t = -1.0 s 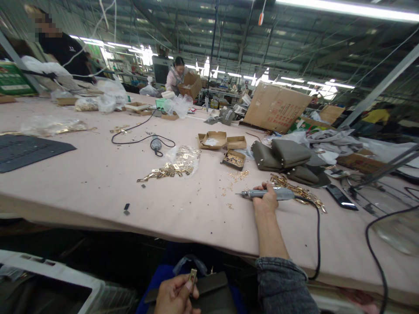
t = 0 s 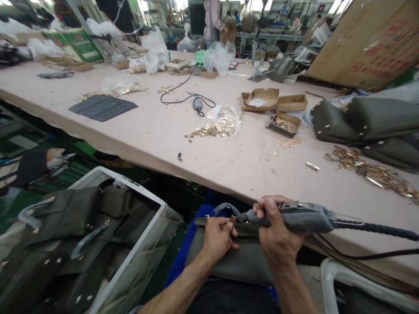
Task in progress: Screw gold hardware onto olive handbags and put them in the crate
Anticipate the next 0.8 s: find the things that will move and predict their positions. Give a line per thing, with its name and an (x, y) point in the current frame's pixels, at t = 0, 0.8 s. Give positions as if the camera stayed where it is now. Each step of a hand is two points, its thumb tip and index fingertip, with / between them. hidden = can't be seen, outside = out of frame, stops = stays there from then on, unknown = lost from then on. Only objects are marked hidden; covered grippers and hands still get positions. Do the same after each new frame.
grey corded electric screwdriver: (291, 217) (255, 217)
olive handbag with wrapped handle: (237, 253) (226, 256)
right hand: (266, 199)/(266, 205) (229, 208)/(233, 215)

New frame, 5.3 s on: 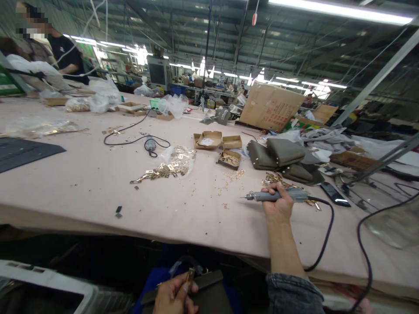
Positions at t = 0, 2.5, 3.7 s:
grey corded electric screwdriver: (278, 196) hidden (256, 218)
olive handbag with wrapped handle: (204, 297) outside outside
left hand: (194, 275)/(197, 278) (195, 298)/(197, 300) (194, 279)/(197, 279)

